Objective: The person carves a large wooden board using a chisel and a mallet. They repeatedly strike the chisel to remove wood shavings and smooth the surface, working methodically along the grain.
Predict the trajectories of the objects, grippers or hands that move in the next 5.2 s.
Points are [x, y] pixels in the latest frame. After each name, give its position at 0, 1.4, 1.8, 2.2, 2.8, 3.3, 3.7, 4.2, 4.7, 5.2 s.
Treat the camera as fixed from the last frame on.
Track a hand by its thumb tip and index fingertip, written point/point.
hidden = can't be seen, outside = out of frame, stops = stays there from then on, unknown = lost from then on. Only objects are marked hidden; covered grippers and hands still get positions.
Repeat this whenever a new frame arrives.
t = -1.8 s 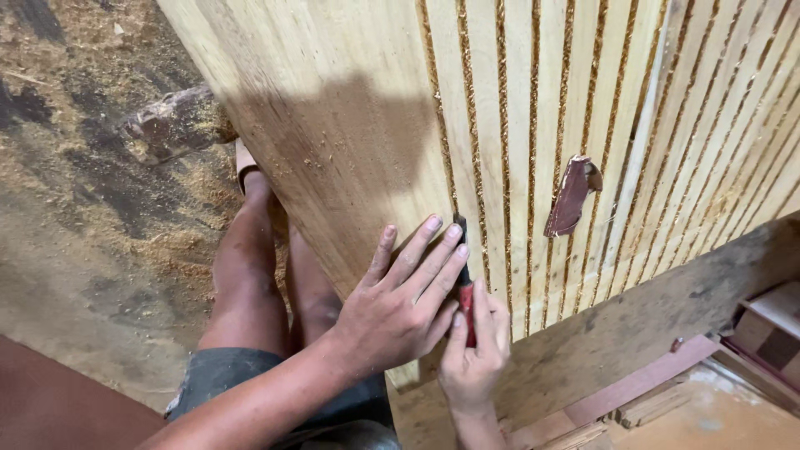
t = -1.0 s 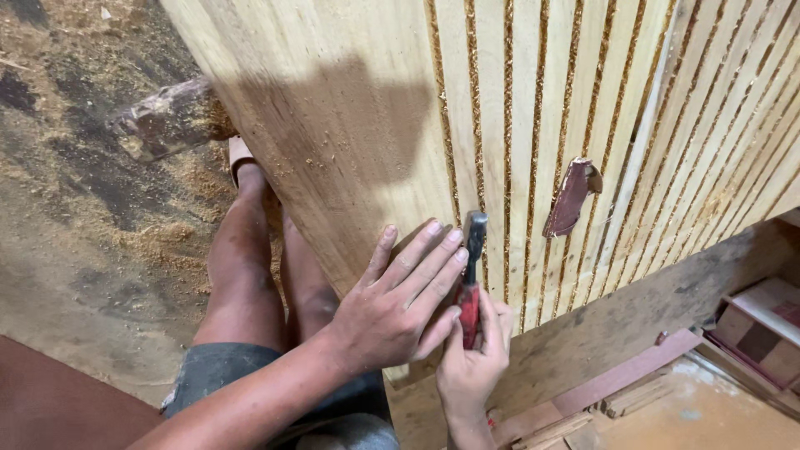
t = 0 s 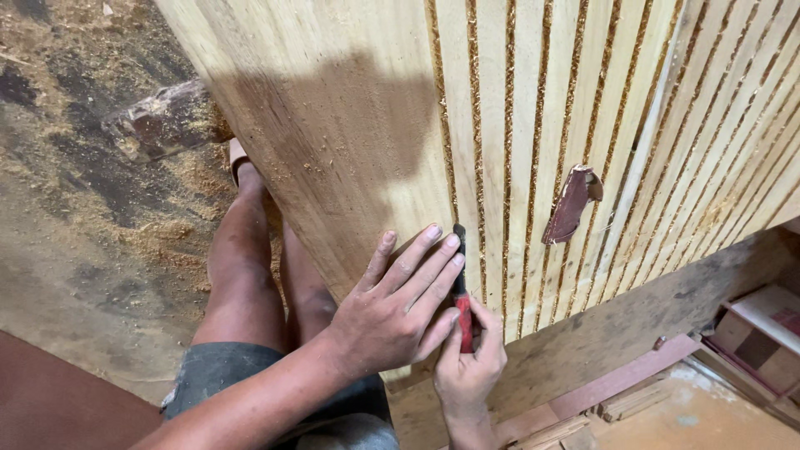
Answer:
red-handled chisel: [461, 292] [456, 281] [455, 283] [456, 283] [457, 276] [455, 273] [457, 269] [465, 260] [547, 252] [625, 34]
right hand: [459, 313]/[472, 295] [455, 308]/[468, 292] [446, 310]/[463, 296] [451, 308]/[467, 294] [453, 305]/[467, 289] [448, 302]/[467, 287] [444, 302]/[465, 286] [454, 292]/[480, 265] [572, 293]/[600, 253] [741, 27]/outside

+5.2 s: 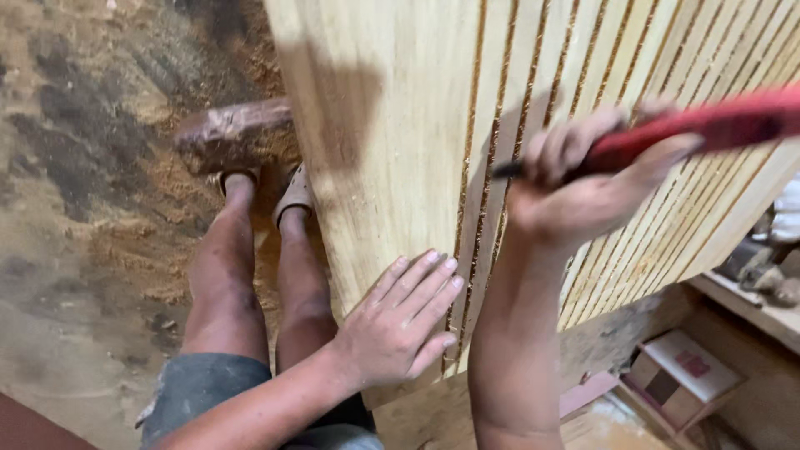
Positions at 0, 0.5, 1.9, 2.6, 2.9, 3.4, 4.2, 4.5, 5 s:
red-handled chisel: [612, 150] [600, 57] [582, 56] [594, 70] [588, 84] [590, 118] [585, 114] [591, 103] [594, 124]
left hand: [452, 341]/[457, 279] [456, 333]/[451, 272] [458, 329]/[450, 270] [460, 327]/[453, 267] [459, 327]/[451, 268] [461, 324]/[452, 265] stops
right hand: [688, 164]/[633, 113] [740, 73]/[610, 30] [707, 97]/[579, 39] [725, 120]/[600, 56] [687, 169]/[582, 76] [677, 179]/[597, 87] [644, 158]/[583, 91] [695, 142]/[607, 95] [686, 169]/[605, 106]

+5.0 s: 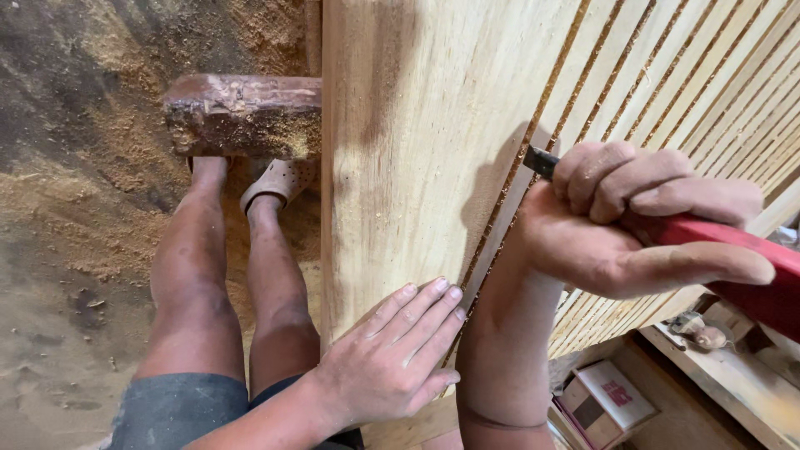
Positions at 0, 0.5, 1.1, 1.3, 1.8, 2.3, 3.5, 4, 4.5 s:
red-handled chisel: [644, 222] [639, 232] [641, 202] [643, 231] [638, 236] [641, 243] [626, 246] [633, 236] [644, 264]
right hand: [738, 300]/[659, 206] [704, 299]/[643, 206] [752, 259]/[660, 209] [746, 312]/[663, 229] [716, 303]/[648, 212] [693, 297]/[631, 220] [699, 375]/[632, 218] [713, 314]/[630, 241] [718, 380]/[648, 256]

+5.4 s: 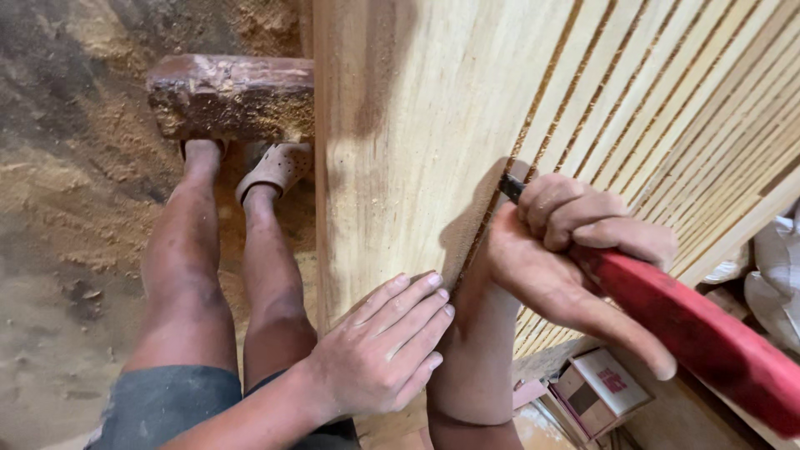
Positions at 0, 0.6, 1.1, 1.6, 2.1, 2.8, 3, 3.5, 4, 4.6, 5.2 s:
red-handled chisel: [602, 266] [628, 267] [623, 263] [600, 265] [624, 238] [617, 261] [617, 265] [595, 284] [620, 263] [608, 349] [600, 333]
left hand: [432, 355]/[443, 308] [437, 356]/[448, 306] [436, 357]/[447, 307] [435, 351]/[447, 304] [437, 351]/[448, 304] [438, 353]/[450, 304] [439, 353]/[452, 304] [434, 348]/[452, 303] [433, 352]/[452, 309] [494, 324]/[511, 265] [492, 313]/[509, 262]
right hand: [641, 370]/[593, 238] [687, 363]/[622, 260] [680, 371]/[620, 245] [652, 379]/[598, 246] [713, 313]/[632, 242] [694, 373]/[629, 254] [685, 379]/[620, 248] [673, 367]/[601, 259] [707, 344]/[643, 267] [706, 446]/[640, 356] [703, 415]/[628, 340]

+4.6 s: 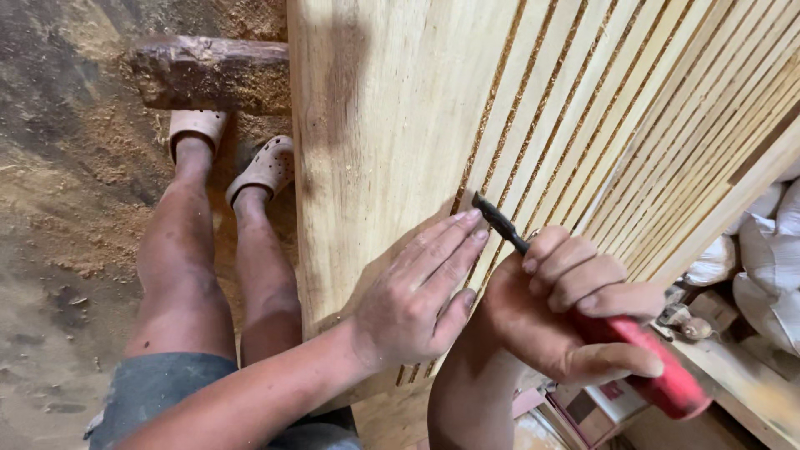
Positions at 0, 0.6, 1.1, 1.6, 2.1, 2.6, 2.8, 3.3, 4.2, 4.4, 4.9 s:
red-handled chisel: [569, 302] [564, 292] [555, 295] [569, 243] [577, 284] [567, 284] [556, 295] [555, 238] [548, 293] [539, 294] [567, 256]
left hand: [466, 292]/[478, 232] [464, 281]/[476, 229] [452, 281]/[474, 228] [455, 286]/[473, 235] [462, 283]/[475, 241] [459, 280]/[471, 237] [453, 284]/[468, 242] [453, 284]/[468, 243] [450, 281]/[467, 244] [450, 282]/[465, 244] [458, 274]/[469, 244]
right hand: [658, 382]/[599, 308] [660, 360]/[589, 296] [633, 346]/[578, 291] [655, 269]/[597, 263] [676, 338]/[602, 293] [651, 331]/[582, 286] [625, 334]/[572, 292] [657, 266]/[596, 267] [622, 349]/[569, 293] [606, 349]/[562, 301] [660, 305]/[596, 283]

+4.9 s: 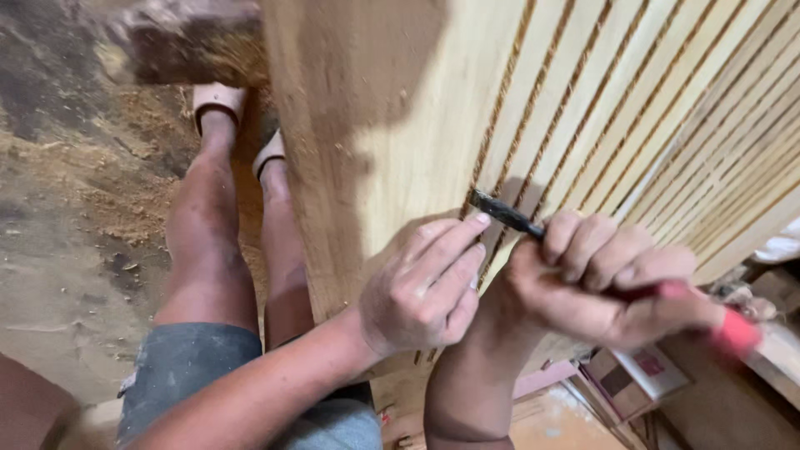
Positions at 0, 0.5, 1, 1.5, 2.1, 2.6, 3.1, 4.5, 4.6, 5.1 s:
red-handled chisel: [594, 260] [578, 306] [577, 286] [493, 300] [460, 293] [448, 290] [445, 290] [442, 276] [445, 270] [448, 272]
left hand: [465, 279]/[477, 247] [466, 280]/[475, 249] [466, 278]/[478, 251] [467, 288]/[478, 270] [453, 314]/[471, 272] [455, 323]/[464, 265] [457, 325]/[464, 263] [461, 323]/[464, 256] [461, 325]/[466, 257] [469, 324]/[473, 254]
right hand: [706, 324]/[627, 293] [676, 387]/[605, 314] [669, 344]/[599, 299] [529, 374]/[518, 319] [443, 321]/[464, 294] [426, 319]/[451, 293] [430, 315]/[450, 290] [431, 306]/[449, 280] [428, 307]/[449, 283] [436, 302]/[453, 278]

